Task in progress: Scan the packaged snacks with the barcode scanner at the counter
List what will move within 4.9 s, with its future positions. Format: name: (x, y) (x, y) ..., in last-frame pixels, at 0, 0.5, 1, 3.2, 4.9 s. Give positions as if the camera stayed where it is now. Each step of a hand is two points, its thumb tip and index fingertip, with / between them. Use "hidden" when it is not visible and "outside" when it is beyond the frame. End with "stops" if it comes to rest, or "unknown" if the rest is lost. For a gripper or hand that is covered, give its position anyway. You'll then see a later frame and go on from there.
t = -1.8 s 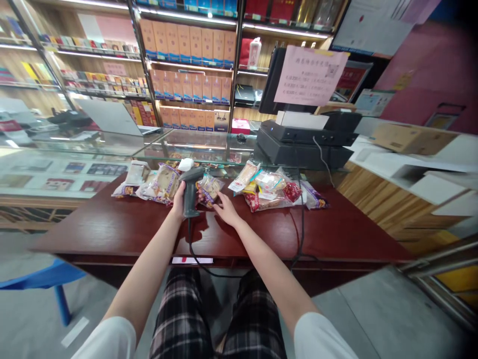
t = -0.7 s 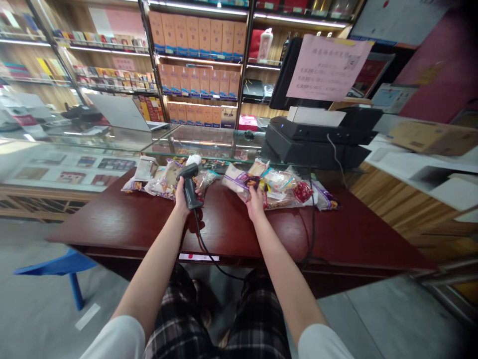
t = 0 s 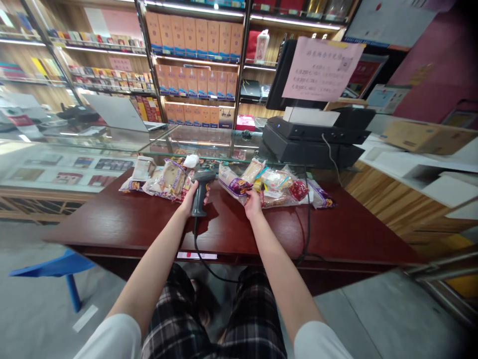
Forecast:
black handheld barcode scanner: (201, 190) (202, 191) (200, 190) (165, 180) (192, 180)
purple-trimmed clear snack bag: (235, 182) (234, 183) (236, 182) (280, 172) (280, 172)
left hand: (198, 180)/(209, 189) (197, 180)/(208, 190) (197, 180)/(209, 189) (164, 178)/(166, 180) (188, 171)/(201, 176)
right hand: (247, 191)/(247, 187) (245, 192)/(245, 186) (245, 191)/(246, 185) (196, 186)/(205, 181) unknown

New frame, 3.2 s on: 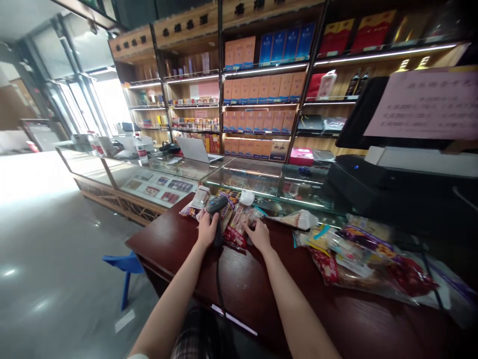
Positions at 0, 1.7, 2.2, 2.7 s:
black handheld barcode scanner: (217, 214) (243, 222) stops
red-ended clear snack bag: (238, 227) hidden (272, 217) hidden
left hand: (216, 213)/(217, 214) (240, 212)/(252, 219) stops

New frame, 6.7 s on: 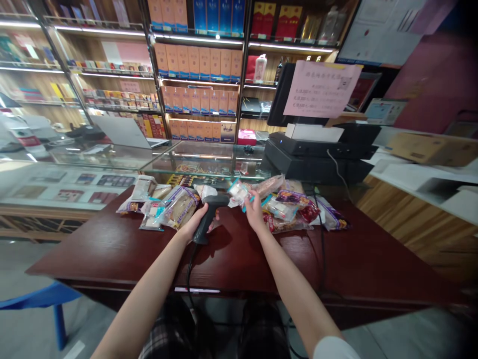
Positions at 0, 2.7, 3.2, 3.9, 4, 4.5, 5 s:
black handheld barcode scanner: (209, 213) (182, 202) (184, 203) (188, 203) (190, 204) (194, 205) (194, 206)
blue-edged clear snack packet: (240, 191) (280, 209) stops
small white wrapped pastry: (205, 191) (206, 194) (212, 197) (223, 193) (224, 192) (221, 189) (224, 185)
left hand: (208, 203)/(218, 212) (174, 192)/(190, 200) (176, 192)/(191, 200) (183, 193)/(195, 200) (185, 194)/(197, 200) (189, 194)/(202, 200) (191, 195)/(203, 200)
right hand: (248, 199)/(249, 191) (209, 209)/(211, 201) (213, 205)/(219, 194) (224, 198)/(229, 190) (226, 197)/(231, 189) (232, 193)/(234, 189) (231, 195)/(225, 192)

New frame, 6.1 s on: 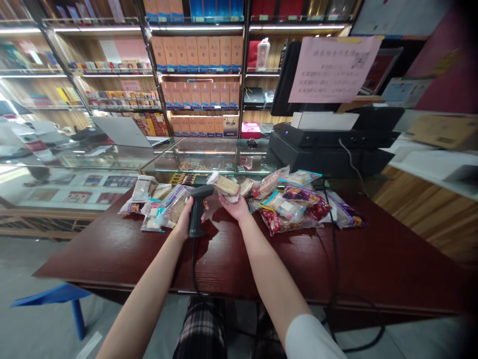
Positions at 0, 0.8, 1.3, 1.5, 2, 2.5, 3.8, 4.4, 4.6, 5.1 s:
black handheld barcode scanner: (198, 207) (198, 207) (196, 206) (196, 206) (198, 208) (201, 211) (202, 210) (202, 210) (198, 207) (176, 204)
small white wrapped pastry: (225, 185) (234, 185) (229, 186) (233, 180) (228, 183) (227, 183) (225, 185) (224, 185) (225, 185) (253, 172)
left hand: (192, 196)/(206, 203) (193, 196)/(207, 202) (191, 194)/(204, 200) (191, 194)/(204, 200) (193, 196)/(208, 202) (196, 198)/(211, 206) (196, 199)/(210, 204) (195, 199)/(210, 205) (191, 198)/(207, 203) (166, 193)/(182, 196)
right hand: (233, 192)/(226, 188) (245, 189)/(235, 186) (239, 188)/(232, 187) (241, 187)/(228, 188) (238, 187)/(227, 191) (238, 187)/(228, 192) (236, 188)/(228, 192) (236, 188)/(227, 192) (235, 187)/(228, 191) (254, 185)/(258, 172)

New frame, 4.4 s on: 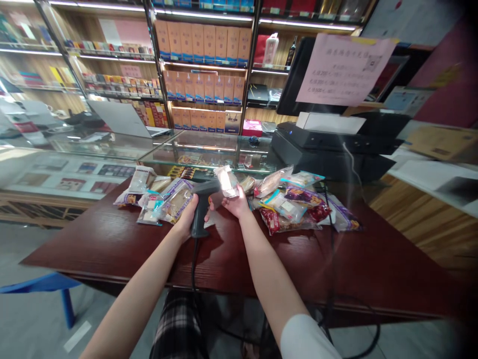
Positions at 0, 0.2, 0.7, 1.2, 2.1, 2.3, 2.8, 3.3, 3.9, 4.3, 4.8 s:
black handheld barcode scanner: (202, 205) (199, 202) (176, 198) (175, 198) (172, 198) (174, 199) (169, 198) (168, 199) (186, 201) (189, 204) (199, 212)
small white wrapped pastry: (226, 182) (227, 181) (258, 170) (249, 186) stops
tapered beige snack packet: (247, 184) (247, 184) (247, 184) (236, 193) (240, 196) (245, 200) (245, 200) (245, 200) (245, 200) (245, 200) hidden
purple-edged bag of tan biscuits: (176, 200) (176, 200) (176, 200) (176, 200) (176, 200) (176, 200) (186, 204) (208, 199) (223, 195) (224, 193) (229, 192)
left hand: (197, 194)/(211, 200) (193, 193)/(207, 198) (166, 185)/(182, 190) (164, 187)/(181, 192) (161, 188)/(177, 192) (163, 187)/(178, 191) (155, 185)/(177, 188) (156, 188)/(173, 190) (179, 189)/(194, 194) (185, 192)/(200, 198) (198, 199)/(210, 206)
right hand: (237, 185)/(228, 188) (236, 184)/(229, 188) (256, 183)/(261, 171) (224, 197)/(222, 188) (228, 196)/(227, 187) (211, 207)/(205, 193) (199, 213)/(201, 202) (196, 215)/(217, 192) (232, 196)/(225, 192) stops

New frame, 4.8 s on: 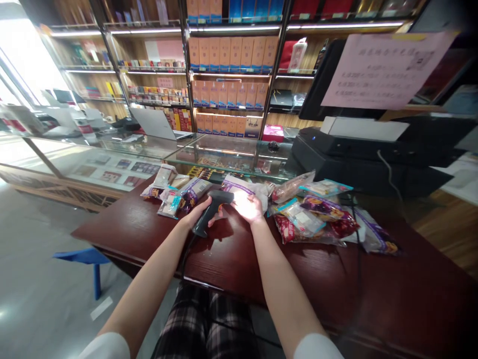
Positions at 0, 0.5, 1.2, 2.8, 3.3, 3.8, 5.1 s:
black handheld barcode scanner: (212, 209) (212, 208) (212, 206) (195, 200) (196, 199) (206, 202) (207, 203)
purple-edged bag of tan biscuits: (240, 192) (241, 191) (240, 192) (277, 197) stops
purple-ended bag of pale snacks: (195, 191) (195, 191) (195, 191) (218, 201) (219, 201) (230, 192) (230, 193)
left hand: (212, 197)/(222, 205) (211, 196)/(222, 203) (209, 195)/(222, 203) (194, 187)/(204, 189) (194, 187)/(205, 193) (206, 192)/(215, 203) (206, 193)/(216, 210)
right hand: (247, 195)/(236, 192) (248, 197)/(238, 190) (247, 197)/(241, 189) (233, 207)/(234, 192) (232, 203)/(236, 199) (244, 193)/(248, 192) (241, 197)/(242, 190)

